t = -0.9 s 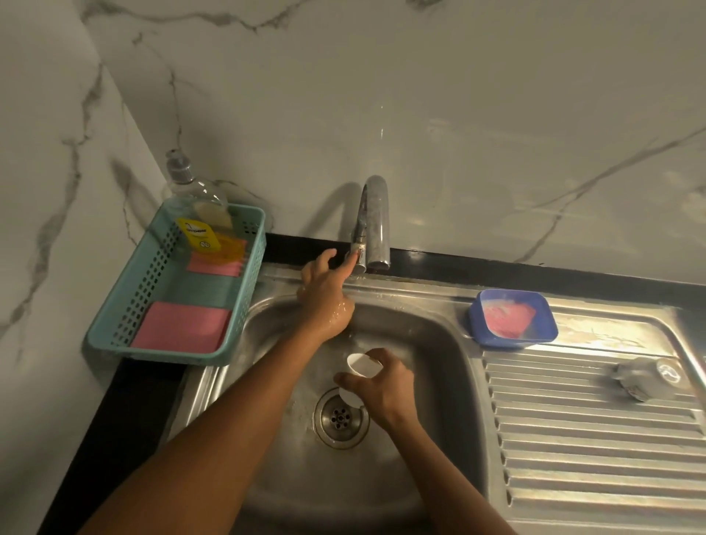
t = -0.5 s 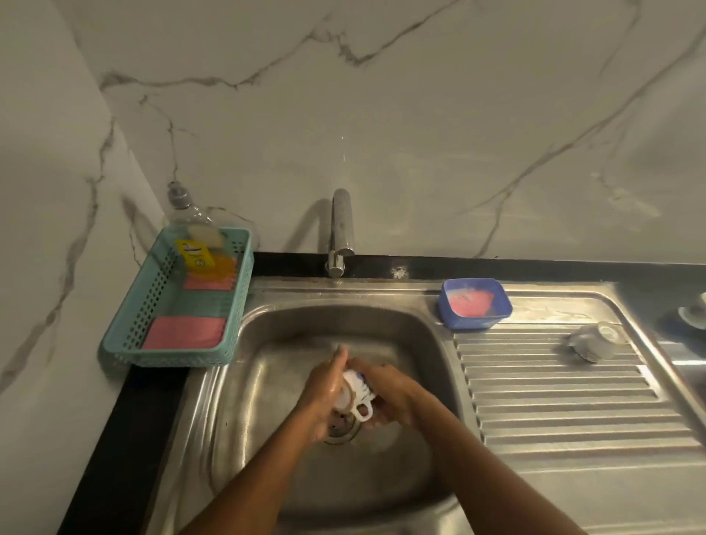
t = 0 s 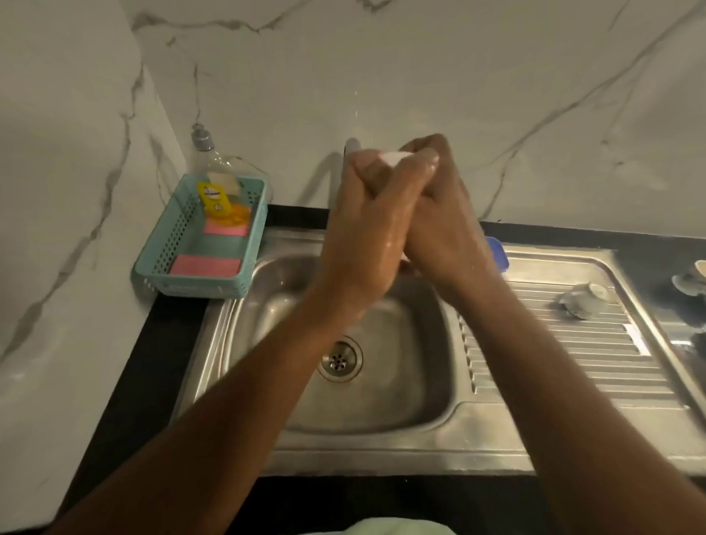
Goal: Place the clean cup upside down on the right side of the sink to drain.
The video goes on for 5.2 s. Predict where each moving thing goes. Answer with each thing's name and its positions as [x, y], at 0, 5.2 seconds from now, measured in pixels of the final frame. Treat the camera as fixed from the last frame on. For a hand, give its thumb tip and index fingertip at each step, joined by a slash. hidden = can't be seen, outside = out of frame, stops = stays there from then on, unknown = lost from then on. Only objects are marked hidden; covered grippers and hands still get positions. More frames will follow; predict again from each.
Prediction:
white floral teacup: [394, 160] [603, 325]
left hand: [414, 163]/[409, 164] [586, 347]/[583, 329]
right hand: [378, 158]/[397, 164] [615, 341]/[614, 326]

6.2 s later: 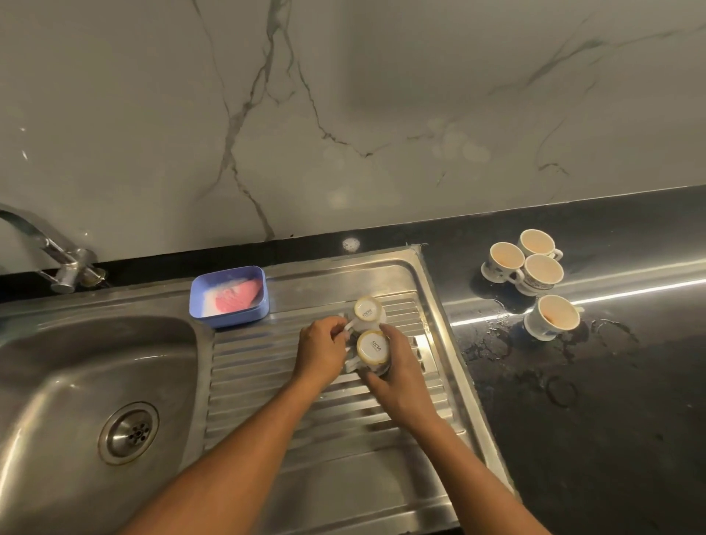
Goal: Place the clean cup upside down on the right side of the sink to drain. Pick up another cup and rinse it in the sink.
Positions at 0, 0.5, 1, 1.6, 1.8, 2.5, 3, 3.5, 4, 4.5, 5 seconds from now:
white teacup with blue flower: [553, 317] [553, 317] [553, 317] [553, 317] [553, 317] [553, 317] [553, 317] [562, 314] [543, 319] [450, 368] [239, 411]
left hand: [344, 333]/[351, 329] [351, 336]/[355, 333] [347, 333]/[347, 309] [340, 329]/[347, 307] [341, 330]/[346, 308] [338, 336]/[340, 326] [377, 317]/[374, 321] [505, 317]/[514, 298] [504, 341]/[504, 318] [403, 399]/[391, 404] [159, 438]/[149, 449]
right hand: [360, 373]/[372, 330] [365, 365]/[375, 335] [364, 366]/[382, 339] [366, 369]/[378, 340] [364, 368]/[378, 339] [361, 370]/[376, 337] [396, 357]/[404, 320] [503, 315]/[519, 294] [527, 325]/[559, 298] [424, 389]/[451, 355] [199, 444]/[232, 400]

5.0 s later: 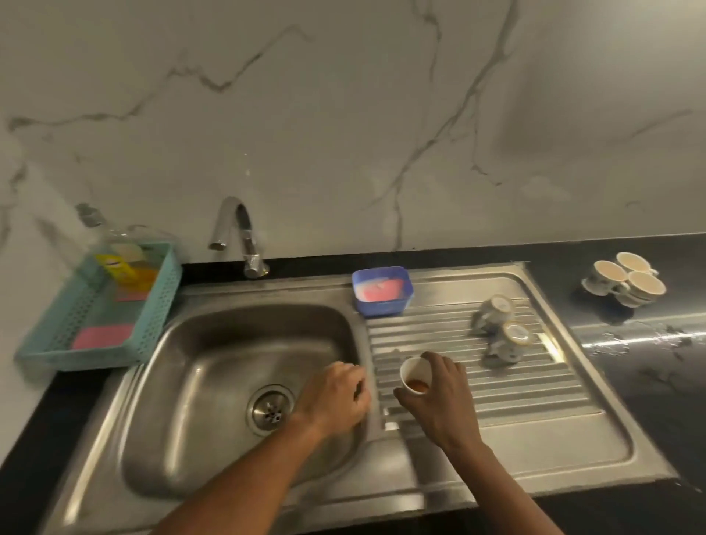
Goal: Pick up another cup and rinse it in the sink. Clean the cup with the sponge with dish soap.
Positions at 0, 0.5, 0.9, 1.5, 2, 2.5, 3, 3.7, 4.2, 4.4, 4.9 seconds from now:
white teacup with blue flower: [416, 375] [257, 328] [246, 307] [245, 309] [262, 347] [241, 373] [260, 349] [272, 363] [259, 363] stops
pink sponge: [382, 290] [382, 290] [382, 290] [382, 290] [382, 290] [382, 290] [382, 290] [368, 290] [380, 264] [380, 247] [373, 279]
left hand: [365, 386]/[356, 395] [238, 280]/[236, 276] [242, 259]/[243, 266] [242, 258]/[245, 266] [229, 306]/[233, 301] [240, 357]/[240, 353] [268, 340]/[262, 341] [278, 355]/[272, 359] [264, 354]/[259, 359] stops
right hand: [397, 393]/[418, 361] [239, 340]/[267, 310] [228, 323]/[253, 295] [225, 326]/[251, 298] [250, 366]/[269, 329] [237, 352]/[233, 376] [325, 296]/[329, 307] [366, 291]/[374, 291] [382, 259]/[382, 262] [386, 244]/[381, 249] [370, 280]/[373, 276]

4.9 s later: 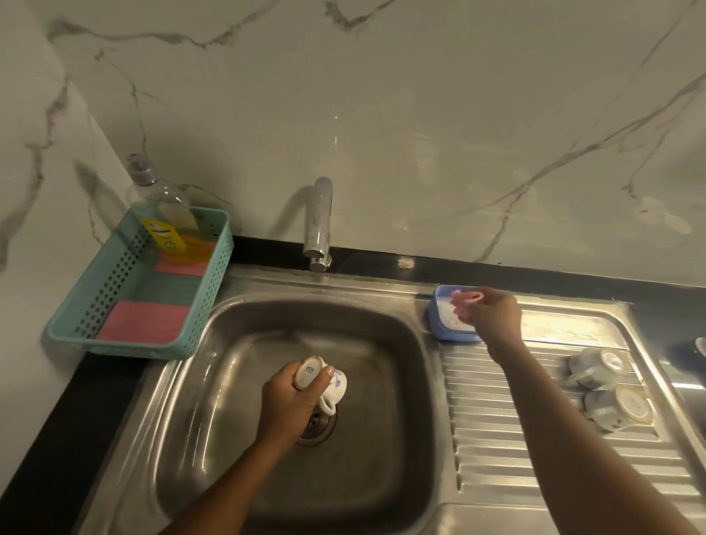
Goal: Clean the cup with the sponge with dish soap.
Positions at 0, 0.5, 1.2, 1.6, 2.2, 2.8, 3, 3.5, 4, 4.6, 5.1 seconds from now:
white teacup with blue flower: [322, 382] [316, 382] [320, 387] [338, 381] [331, 375] [347, 364] [350, 382] [345, 383] [360, 343] [370, 343] [337, 360]
pink sponge: [464, 302] [390, 346] [337, 397] hidden hidden hidden hidden hidden hidden hidden [357, 381]
left hand: [327, 369]/[319, 377] [319, 362]/[317, 377] [324, 367]/[333, 372] [338, 357]/[348, 372] [341, 347]/[350, 349] [350, 341]/[358, 355] [354, 348]/[353, 363] [354, 354]/[356, 372] [362, 313]/[367, 328] [366, 322]/[371, 330] [341, 327]/[348, 343]
right hand: [461, 303]/[463, 297] [396, 351]/[395, 338] [326, 408]/[306, 385] [329, 405]/[314, 395] [328, 384]/[315, 369] [341, 386]/[327, 379] [345, 400]/[336, 402] [350, 398]/[336, 392] [357, 367]/[344, 360] [371, 357]/[361, 346] [376, 374]/[363, 372]

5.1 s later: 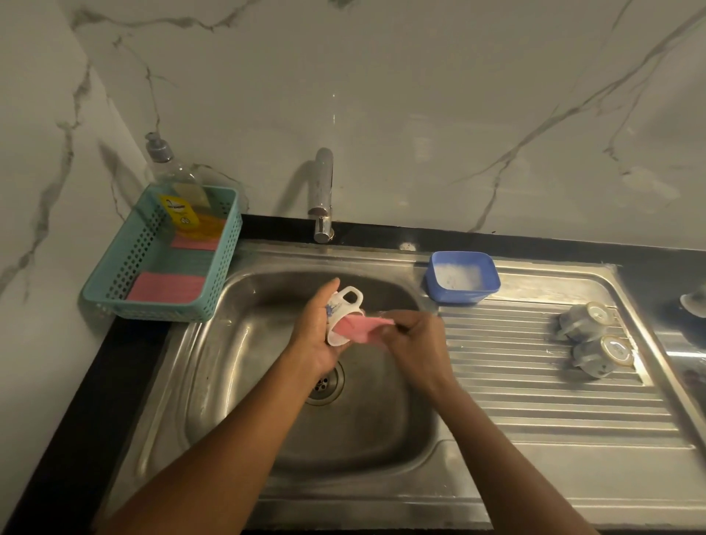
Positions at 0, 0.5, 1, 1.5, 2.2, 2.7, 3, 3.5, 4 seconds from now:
pink sponge: [362, 328] [348, 303] [355, 299] [355, 302] [355, 324] [349, 318] [367, 311] [354, 298] [354, 310]
left hand: [345, 284]/[353, 300] [316, 265]/[346, 299] [320, 266]/[342, 300] [316, 265]/[332, 289] [322, 279]/[328, 299] [314, 281]/[339, 309] [331, 294]/[350, 311] [325, 296]/[342, 303] [330, 299]/[346, 308]
right hand: [378, 322]/[367, 320] [366, 322]/[357, 301] [364, 300]/[361, 297] [365, 300]/[351, 302] [356, 322]/[349, 328] [360, 307]/[343, 328] [359, 319]/[347, 320] [352, 299]/[342, 292] [350, 297]/[339, 287]

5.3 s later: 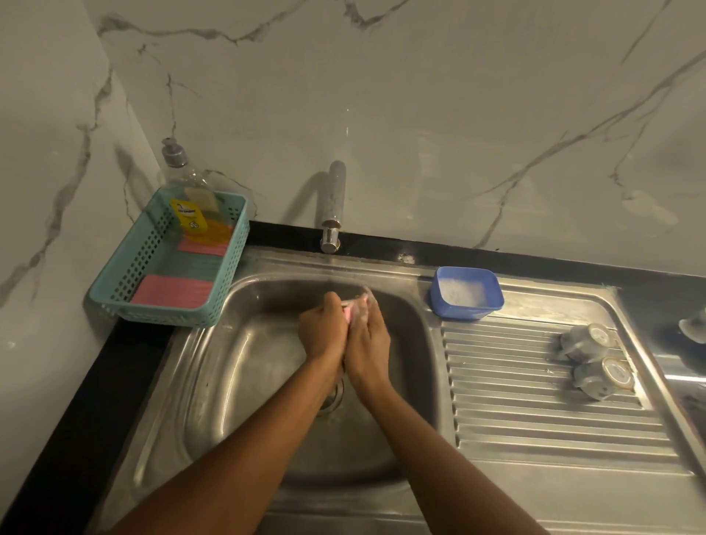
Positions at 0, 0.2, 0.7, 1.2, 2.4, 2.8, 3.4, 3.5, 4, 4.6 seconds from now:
white teacup with blue flower: [347, 308] [352, 326] [344, 328] [354, 334] [338, 329] [357, 336] [353, 335] [352, 330] [341, 321] [349, 329]
pink sponge: [349, 314] [367, 307] [363, 314] [364, 317] [350, 325] [370, 326] [377, 340] [382, 335] [353, 318] [347, 305]
left hand: [337, 307]/[353, 317] [334, 306]/[351, 317] [305, 301]/[330, 313] [344, 312]/[362, 318] [319, 306]/[343, 320] [355, 298]/[362, 321] [377, 311]/[367, 322] [382, 333]/[371, 326] [363, 346]/[351, 331] [367, 345]/[363, 336]
right hand: [371, 303]/[353, 303] [366, 306]/[348, 309] [371, 304]/[341, 314] [364, 308]/[350, 311] [359, 307]/[348, 315] [373, 312]/[367, 321] [386, 316]/[366, 322] [392, 306]/[370, 322] [352, 333]/[348, 328] [358, 308]/[354, 313]

